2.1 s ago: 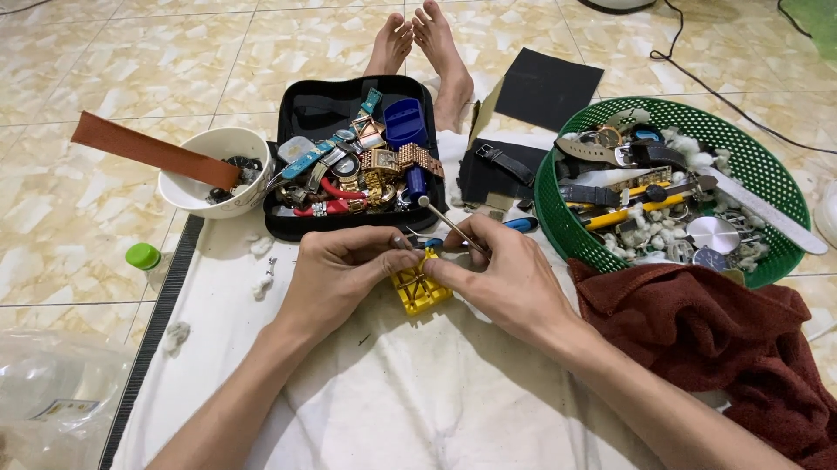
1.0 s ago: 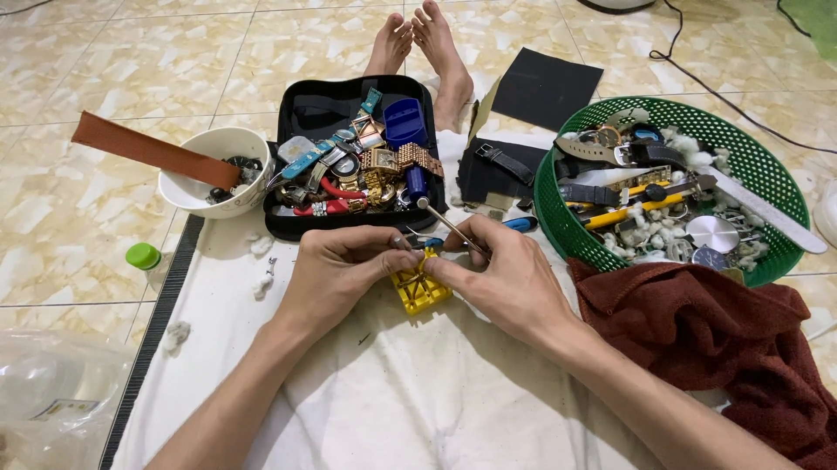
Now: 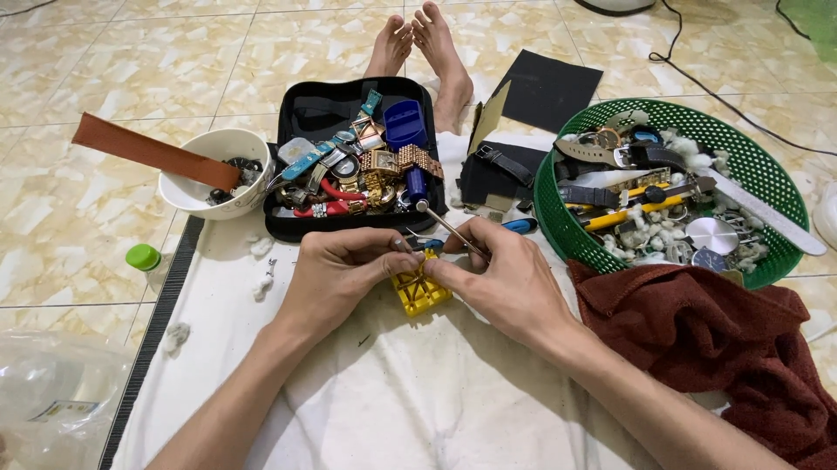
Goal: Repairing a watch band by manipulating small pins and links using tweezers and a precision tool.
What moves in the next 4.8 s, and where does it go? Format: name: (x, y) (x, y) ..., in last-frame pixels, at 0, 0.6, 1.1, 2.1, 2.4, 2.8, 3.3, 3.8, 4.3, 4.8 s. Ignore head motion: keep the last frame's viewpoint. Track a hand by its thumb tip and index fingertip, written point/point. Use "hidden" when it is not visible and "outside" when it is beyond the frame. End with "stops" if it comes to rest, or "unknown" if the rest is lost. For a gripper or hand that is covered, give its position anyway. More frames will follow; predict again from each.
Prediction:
small watchmaker's hammer: (451, 230) (452, 231) (451, 232) (468, 215) (459, 232) (454, 233) (472, 204) (462, 234) (480, 195) (459, 233)
thin metal pin punch: (402, 249) (402, 250) (403, 251) (413, 259) (412, 260) (413, 259) (415, 259) (415, 263) (417, 267) (408, 252)
left hand: (414, 261)/(410, 251) (416, 260)/(413, 252) (416, 261)/(413, 254) (415, 272)/(425, 249) (419, 274)/(426, 252) (421, 272)/(427, 262) (417, 276)/(423, 252) (417, 276)/(425, 252) (416, 284)/(422, 262) (410, 268)/(419, 248)
right hand: (434, 273)/(448, 262) (434, 274)/(448, 262) (434, 275)/(449, 264) (509, 225)/(484, 211) (495, 235)/(478, 227) (492, 237)/(471, 230) (506, 214)/(488, 203) (496, 240)/(476, 226) (517, 208)/(497, 193) (488, 248)/(472, 229)

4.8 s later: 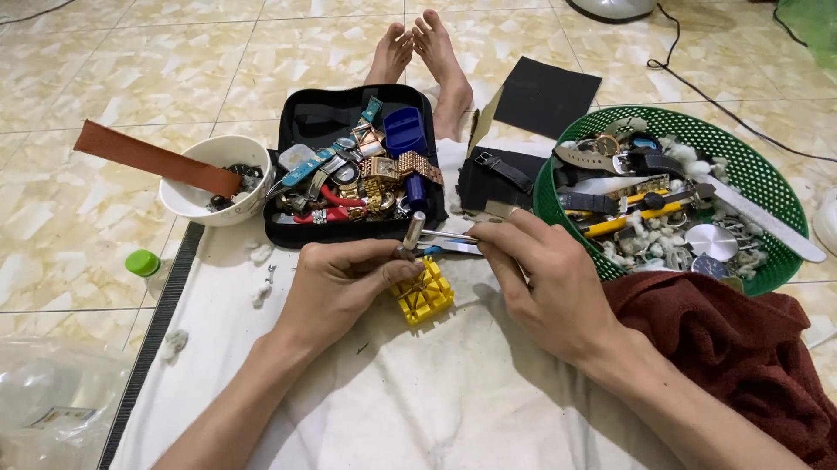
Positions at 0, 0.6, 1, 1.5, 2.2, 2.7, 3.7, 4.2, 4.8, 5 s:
small watchmaker's hammer: (458, 236) (457, 247) (458, 249) (460, 248) (454, 243) (463, 233) (480, 252) (480, 247) (475, 246) (484, 245)
left hand: (409, 271)/(418, 252) (416, 266)/(415, 254) (416, 268)/(414, 257) (422, 282)/(424, 273) (429, 278)/(427, 266) (422, 281)/(428, 259) stops
right hand: (487, 251)/(471, 233) (481, 258)/(460, 248) (481, 256)/(460, 250) (483, 257)/(463, 250) (479, 251)/(468, 243) (501, 253)/(492, 236) (522, 271)/(509, 254) (523, 266)/(509, 252) (516, 266)/(508, 253) (527, 267)/(518, 248)

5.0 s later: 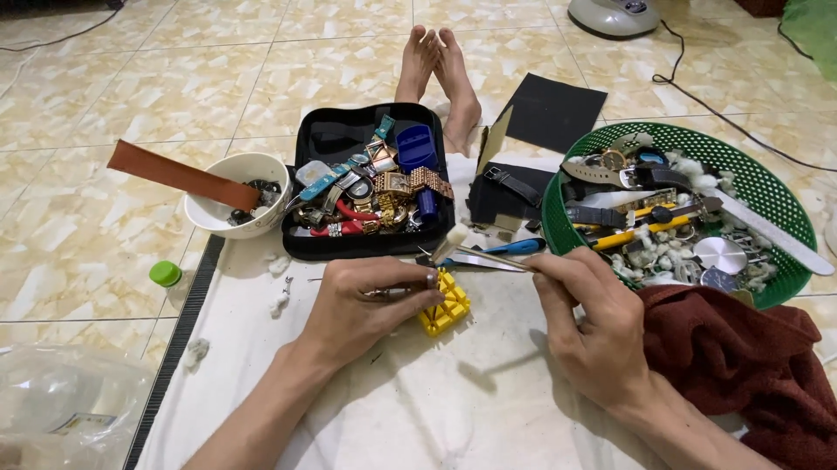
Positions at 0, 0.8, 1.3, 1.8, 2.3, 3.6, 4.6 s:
small watchmaker's hammer: (494, 258) (480, 267) (478, 268) (479, 266) (484, 262) (487, 263) (479, 263)
right hand: (536, 280)/(528, 261) (525, 283)/(510, 269) stops

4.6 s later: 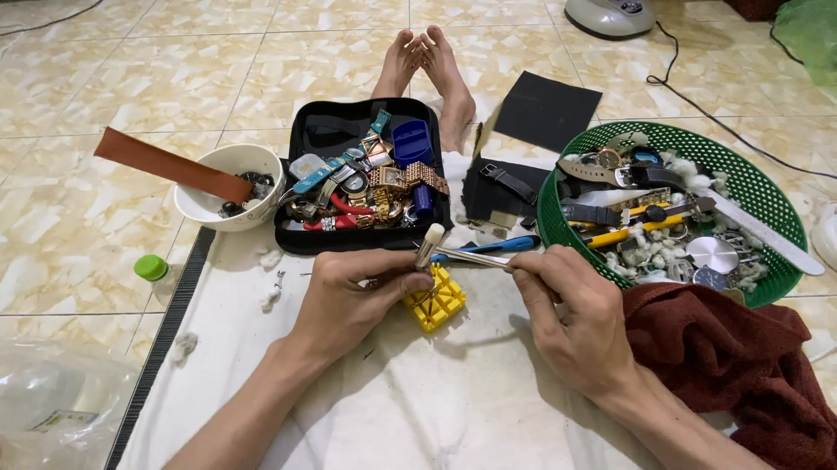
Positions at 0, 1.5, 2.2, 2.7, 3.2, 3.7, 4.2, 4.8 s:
small watchmaker's hammer: (476, 258) (441, 238) stops
thin metal pin punch: (424, 268) (399, 237) hidden hidden hidden hidden hidden hidden
metal link watch band: (426, 295) (426, 293) (412, 260) (423, 258) stops
left hand: (424, 285)/(430, 261) (408, 251)/(404, 218) (400, 242)/(418, 233) (420, 242)/(428, 242) (421, 249)/(427, 254) stops
right hand: (517, 277)/(508, 265) (449, 292)/(436, 281) (434, 264)/(427, 263) (432, 266)/(428, 253) (432, 270)/(430, 257) stops

